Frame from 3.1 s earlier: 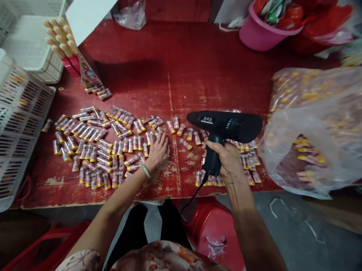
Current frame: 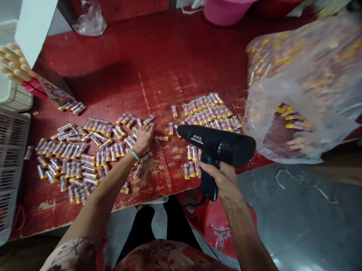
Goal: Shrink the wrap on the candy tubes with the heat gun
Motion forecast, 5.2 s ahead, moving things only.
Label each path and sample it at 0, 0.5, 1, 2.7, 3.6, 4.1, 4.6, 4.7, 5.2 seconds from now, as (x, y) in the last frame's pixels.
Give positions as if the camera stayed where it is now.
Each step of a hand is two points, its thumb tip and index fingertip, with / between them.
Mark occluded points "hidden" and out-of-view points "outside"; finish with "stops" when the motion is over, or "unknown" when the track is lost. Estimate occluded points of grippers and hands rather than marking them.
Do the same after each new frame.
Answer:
black heat gun: (215, 149) (259, 165) (225, 156) (190, 133) (218, 181) (179, 168) (194, 192) (184, 184) (182, 169)
left hand: (152, 129)/(153, 131) (182, 120)/(177, 112) (158, 134)/(153, 123) (108, 106)/(108, 107) (160, 154)/(160, 141) (146, 167)/(147, 154) (131, 188)/(124, 177) (127, 181)/(119, 170) (153, 164)/(152, 151)
right hand: (198, 160)/(201, 166) (234, 174)/(235, 172) (206, 168)/(209, 168) (177, 152)/(180, 151) (200, 197)/(202, 192) (163, 191)/(168, 194) (178, 209)/(184, 201) (170, 207)/(175, 205) (168, 187)/(175, 186)

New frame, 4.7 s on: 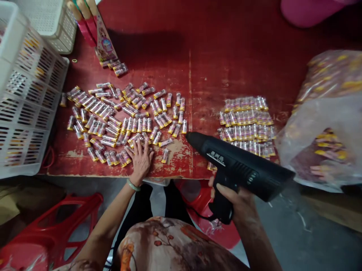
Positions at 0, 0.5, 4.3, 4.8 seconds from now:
black heat gun: (236, 168) (234, 155) (267, 171) (228, 143)
left hand: (152, 153)/(147, 141) (184, 145)/(185, 133) (189, 145)/(190, 132) (177, 139)/(180, 128)
right hand: (217, 184)/(215, 185) (215, 167)/(215, 169) (246, 183)/(244, 182) (218, 157)/(215, 163)

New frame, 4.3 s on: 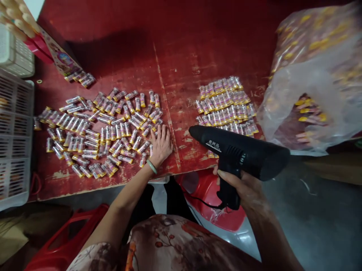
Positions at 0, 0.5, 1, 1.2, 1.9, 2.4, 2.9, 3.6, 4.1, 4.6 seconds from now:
black heat gun: (236, 156) (195, 136) (303, 193) (308, 200) (245, 158) (236, 150) (227, 173) (255, 200) (232, 186) (215, 135)
left hand: (171, 142)/(169, 129) (157, 139)/(159, 128) (215, 146)/(218, 133) (231, 149)/(234, 139) (190, 152)/(197, 146) (169, 152)/(170, 140) (164, 149)/(172, 136) (191, 161)/(191, 151) (180, 158)/(180, 154) (188, 162)/(194, 157)
right hand: (219, 171)/(220, 170) (186, 153)/(188, 157) (273, 196)/(268, 194) (278, 200)/(275, 198) (230, 172)/(226, 173) (217, 166)/(219, 172) (217, 188)/(215, 188) (236, 211)/(241, 213) (216, 199)/(218, 207) (200, 150)/(201, 152)

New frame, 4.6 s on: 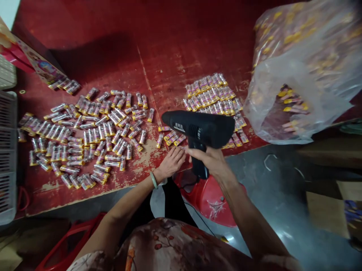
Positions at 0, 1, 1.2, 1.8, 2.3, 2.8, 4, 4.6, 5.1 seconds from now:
black heat gun: (199, 132) (239, 169) (226, 138) (226, 134) (305, 169) (303, 169) (223, 184) (221, 160) (217, 168)
left hand: (180, 161)/(186, 156) (163, 131)/(160, 118) (171, 119)/(168, 107) (150, 117)/(147, 106) (226, 155)/(233, 142) (209, 151)/(224, 146) (147, 168)/(152, 163) (168, 150)/(171, 142) (169, 152)/(166, 144)
right hand: (186, 149)/(188, 151) (225, 184)/(225, 182) (210, 153)/(210, 156) (213, 148)/(210, 153) (278, 176)/(272, 176) (279, 177)/(272, 177) (206, 195)/(209, 195) (205, 174)/(206, 176) (201, 182)/(202, 187)

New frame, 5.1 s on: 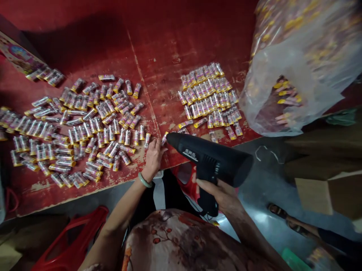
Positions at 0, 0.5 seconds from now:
black heat gun: (210, 163) (257, 169)
right hand: (195, 178)/(196, 182) (234, 180)/(230, 180)

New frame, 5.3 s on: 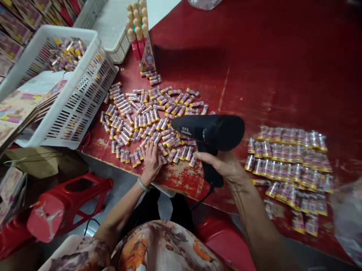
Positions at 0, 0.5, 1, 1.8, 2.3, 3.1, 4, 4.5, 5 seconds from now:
black heat gun: (208, 135) (201, 112) (256, 158) outside (344, 221) (303, 179) (271, 218) outside (335, 233)
candy tube with yellow cap: hidden hidden hidden (258, 141) (232, 134) (232, 134) (221, 136) (221, 138) (223, 138)
candy tube with yellow cap: hidden hidden hidden (252, 143) (241, 140) stops
left hand: (158, 154)/(158, 144) (147, 158)/(149, 153) (206, 152)/(213, 145) (259, 172)/(261, 160) (232, 172)/(224, 148) (209, 162)/(210, 150) (214, 141)/(222, 138) (256, 182)/(261, 173) (227, 163)/(235, 156)
right hand: (196, 156)/(201, 143) (188, 131)/(193, 129) unknown

